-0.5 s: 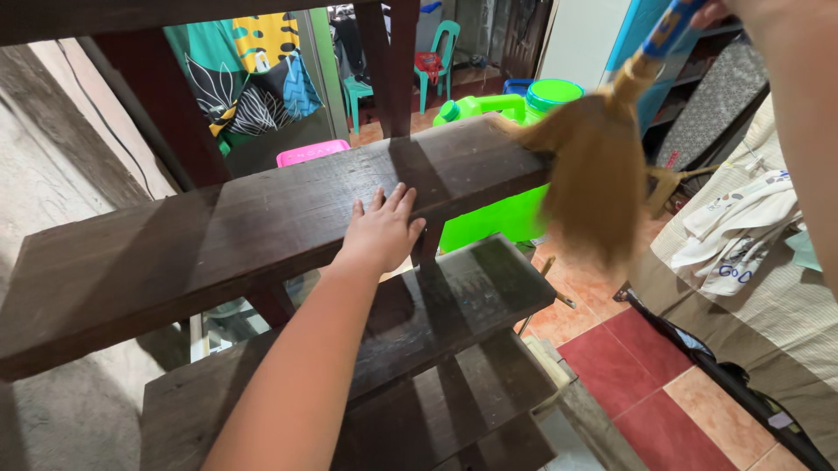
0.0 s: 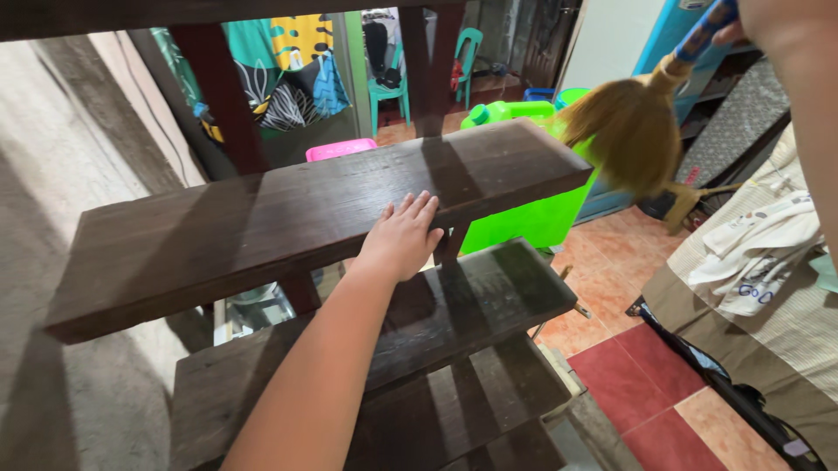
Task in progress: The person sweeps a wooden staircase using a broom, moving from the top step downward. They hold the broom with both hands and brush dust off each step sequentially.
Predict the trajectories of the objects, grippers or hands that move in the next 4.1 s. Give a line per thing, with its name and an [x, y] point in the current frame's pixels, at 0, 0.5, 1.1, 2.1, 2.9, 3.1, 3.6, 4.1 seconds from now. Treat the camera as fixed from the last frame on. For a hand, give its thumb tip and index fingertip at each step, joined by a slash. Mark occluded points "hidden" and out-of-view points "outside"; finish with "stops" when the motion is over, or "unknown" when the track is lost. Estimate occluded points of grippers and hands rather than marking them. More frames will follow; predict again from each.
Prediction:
straw broom with blue handle: [665, 77] [492, 146] [180, 215] outside outside outside outside outside
left hand: [438, 233]/[431, 198] [363, 229]/[367, 203] [81, 301]/[55, 272] outside outside outside outside outside
right hand: [690, 5]/[694, 12] [557, 28]/[563, 34] [239, 84]/[257, 76] outside outside outside outside outside

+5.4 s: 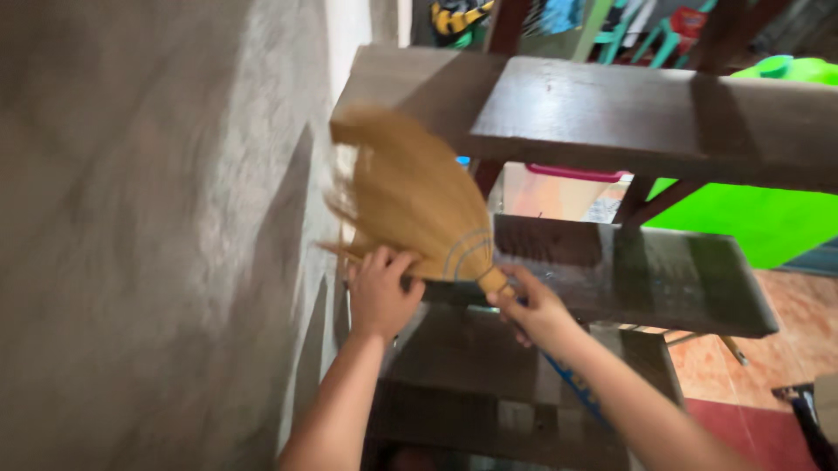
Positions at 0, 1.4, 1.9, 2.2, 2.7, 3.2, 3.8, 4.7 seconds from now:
straw broom with blue handle: [490, 277] [550, 283] [456, 262] [438, 251] [427, 259] [401, 267] [432, 263] [394, 268]
left hand: [417, 280]/[416, 258] [403, 225]/[397, 203] [381, 199]/[349, 161] [383, 219]/[351, 160] [367, 234]/[351, 186] [356, 218]/[333, 171] [350, 246]/[315, 187] [399, 282]/[383, 263]
right hand: [490, 299]/[494, 273] [541, 304]/[566, 276] [457, 291]/[473, 267] [436, 274]/[443, 269] [427, 276]/[442, 260] [411, 289]/[422, 269] [424, 275]/[443, 257] [449, 230]/[444, 201]

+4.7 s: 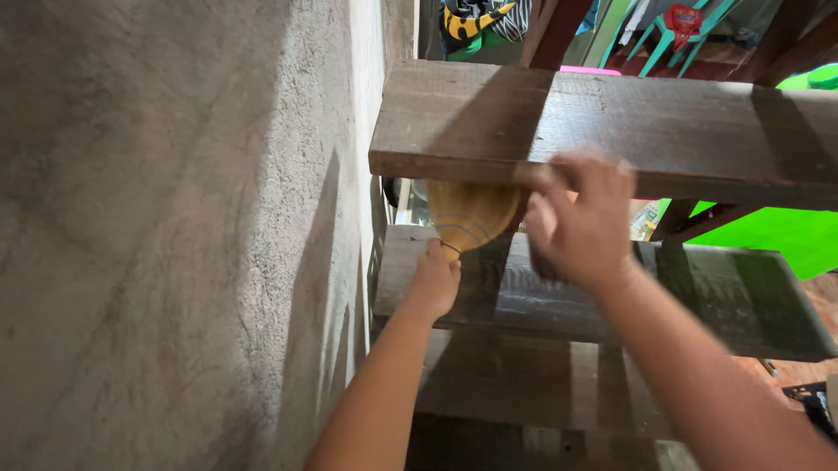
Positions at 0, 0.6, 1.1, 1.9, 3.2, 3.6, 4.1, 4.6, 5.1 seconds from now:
straw broom with blue handle: [450, 249] [456, 251] [470, 229] [407, 236] [463, 246] [416, 242] [418, 252] [453, 232] [430, 218]
left hand: [456, 263]/[438, 244] [462, 261]/[448, 234] [478, 239]/[468, 219] [423, 233]/[394, 227] [469, 261]/[449, 237] [434, 248]/[410, 235] [429, 260]/[411, 237] [458, 243]/[443, 218] [443, 224]/[421, 205]
right hand: [533, 205]/[531, 174] [537, 179]/[537, 137] [537, 176]/[536, 134] [538, 179]/[538, 137] [538, 177]/[538, 136] [537, 175]/[538, 134] [535, 175]/[537, 135] [534, 179]/[535, 139] [536, 182]/[537, 142]

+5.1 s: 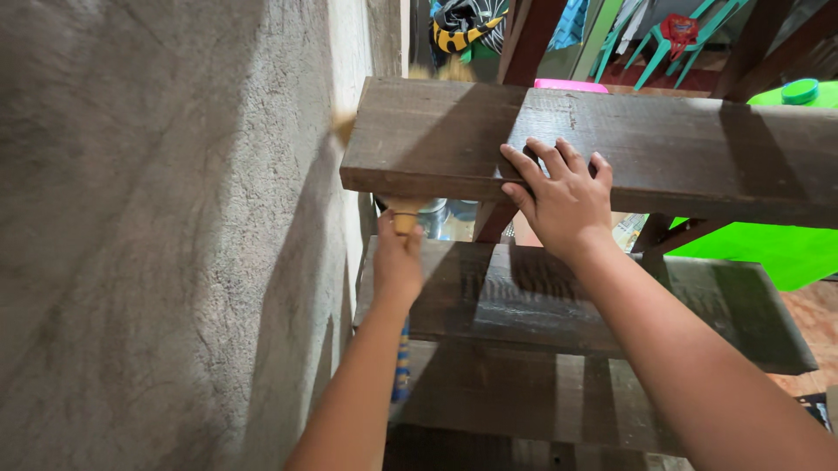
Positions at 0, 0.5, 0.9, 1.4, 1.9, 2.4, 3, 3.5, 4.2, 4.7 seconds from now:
straw broom with blue handle: [405, 222] [425, 257] [465, 295] [576, 299] [606, 308] [604, 294] [632, 257] [647, 250] [620, 293] [626, 305]
left hand: [418, 228]/[396, 210] [431, 267]/[414, 237] [475, 303]/[451, 277] [583, 315]/[566, 301] [581, 186]/[592, 141] [532, 187]/[573, 159] [528, 189]/[573, 157] [524, 189]/[572, 157] [527, 189]/[571, 155] [533, 184]/[570, 157]
right hand: [507, 187]/[507, 147] [507, 183]/[509, 143] [528, 218]/[529, 169] [593, 353]/[591, 335] [621, 350]/[618, 344] [612, 330]/[608, 331] [627, 288]/[617, 294] [637, 284]/[622, 285] [622, 328]/[619, 334] [631, 340]/[628, 341]

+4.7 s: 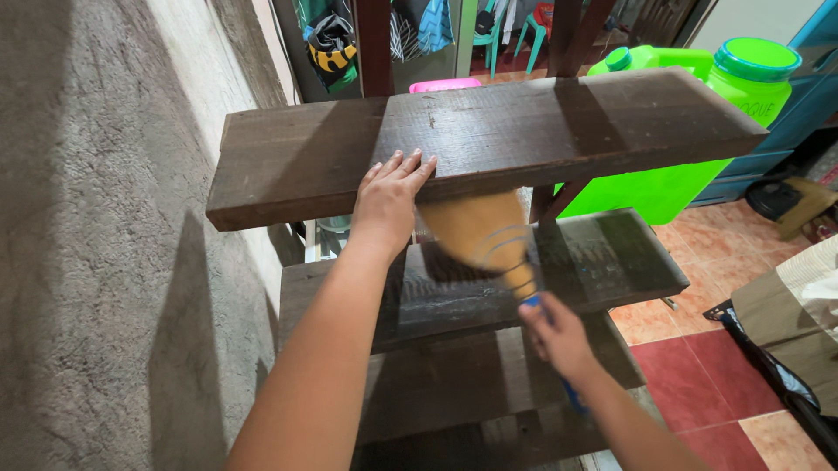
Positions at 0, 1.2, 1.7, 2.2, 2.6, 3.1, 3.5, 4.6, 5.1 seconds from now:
straw broom with blue handle: [517, 276] [511, 287] [513, 281] [509, 289] [508, 252] [506, 242] [506, 267] [719, 290] [698, 257]
left hand: [405, 188]/[432, 156] [405, 193]/[448, 164] [408, 195]/[449, 165] [410, 193]/[449, 164] [413, 199]/[450, 167] [415, 201]/[452, 169] [420, 202]/[451, 170] [505, 201]/[509, 157] [521, 203]/[528, 157]
right hand: [526, 306]/[526, 307] [523, 312]/[519, 332] [525, 305]/[523, 320] [525, 313]/[527, 318] [505, 279]/[499, 292] [508, 264]/[505, 279] [519, 292]/[518, 299] [712, 309]/[682, 319] [706, 296]/[723, 293]

